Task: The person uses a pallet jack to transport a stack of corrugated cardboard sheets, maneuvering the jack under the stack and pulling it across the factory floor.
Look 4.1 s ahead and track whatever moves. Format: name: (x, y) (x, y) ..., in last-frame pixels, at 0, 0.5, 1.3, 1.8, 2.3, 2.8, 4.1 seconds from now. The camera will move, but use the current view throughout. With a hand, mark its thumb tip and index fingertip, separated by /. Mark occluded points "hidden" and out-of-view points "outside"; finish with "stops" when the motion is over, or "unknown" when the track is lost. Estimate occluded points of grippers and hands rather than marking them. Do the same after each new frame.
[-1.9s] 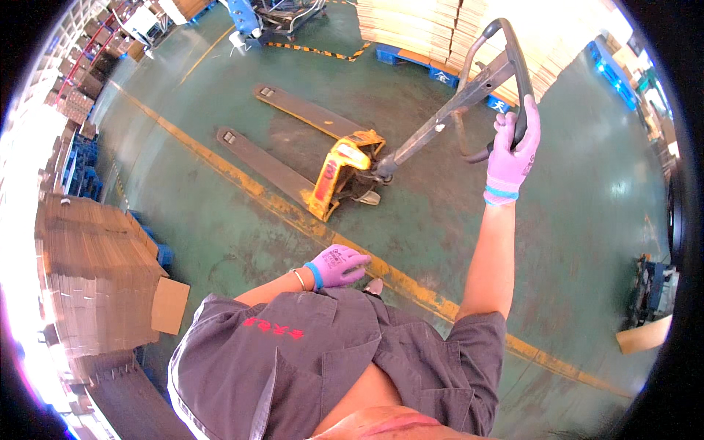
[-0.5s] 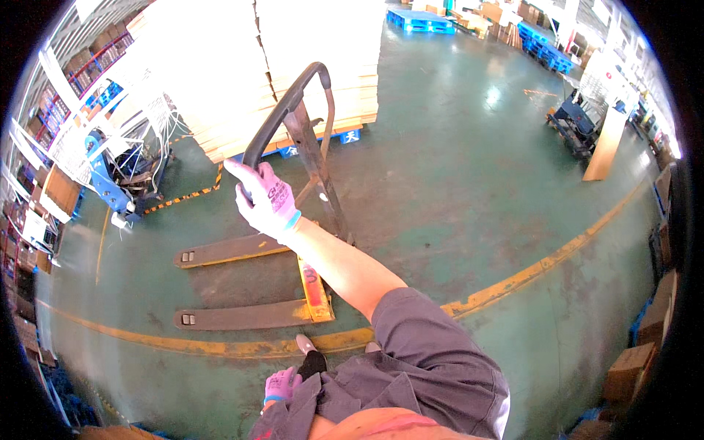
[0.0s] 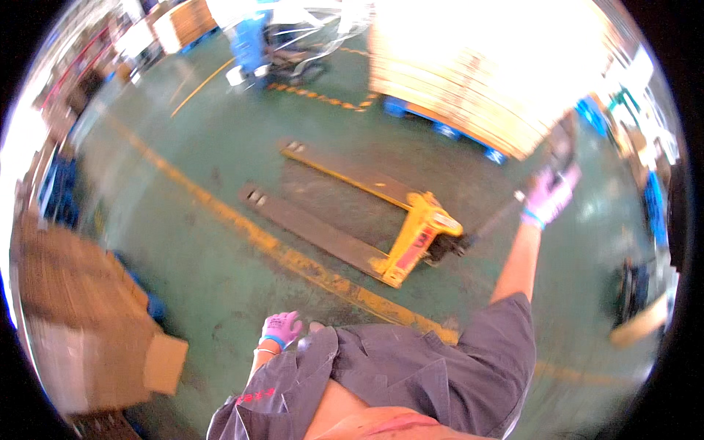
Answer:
yellow pallet jack: (416, 236) (408, 221) (408, 221) (408, 221) (408, 221) (408, 221) hidden
left hand: (299, 325)/(294, 315) (221, 288)/(219, 282) (168, 256)/(170, 259) (142, 177)/(142, 178) (154, 145)/(154, 148) (171, 85)/(172, 86) (224, 37)/(224, 38)
right hand: (545, 170)/(563, 161) (364, 289)/(366, 291) (209, 179)/(213, 180) (211, 152)/(214, 154) (206, 97)/(208, 99) (213, 96)/(216, 97) (247, 39)/(249, 41)

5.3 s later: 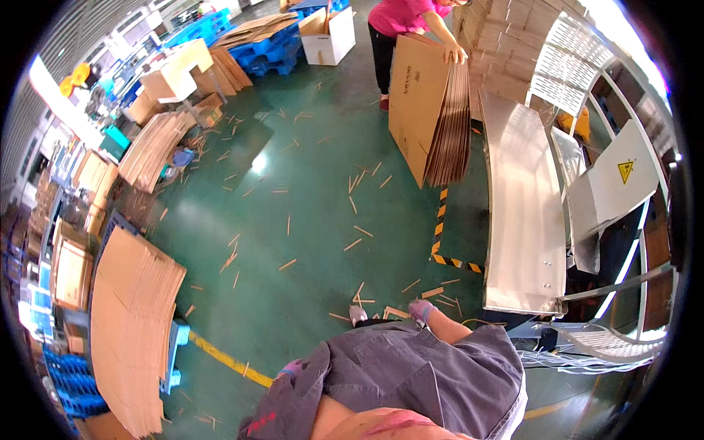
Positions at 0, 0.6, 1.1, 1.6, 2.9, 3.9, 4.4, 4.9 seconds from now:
left hand: (303, 359)/(301, 359) (275, 267)/(274, 270) (277, 166)/(278, 169) (284, 138)/(284, 144) (220, 153)/(223, 158) (184, 163)/(186, 167) (181, 173)/(182, 178) (166, 179)/(168, 181)
right hand: (411, 314)/(412, 312) (390, 248)/(390, 246) (380, 207)/(380, 203) (382, 136)/(382, 138) (272, 109)/(273, 109) (228, 118)/(230, 118) (188, 120)/(191, 123) (201, 124)/(203, 126)

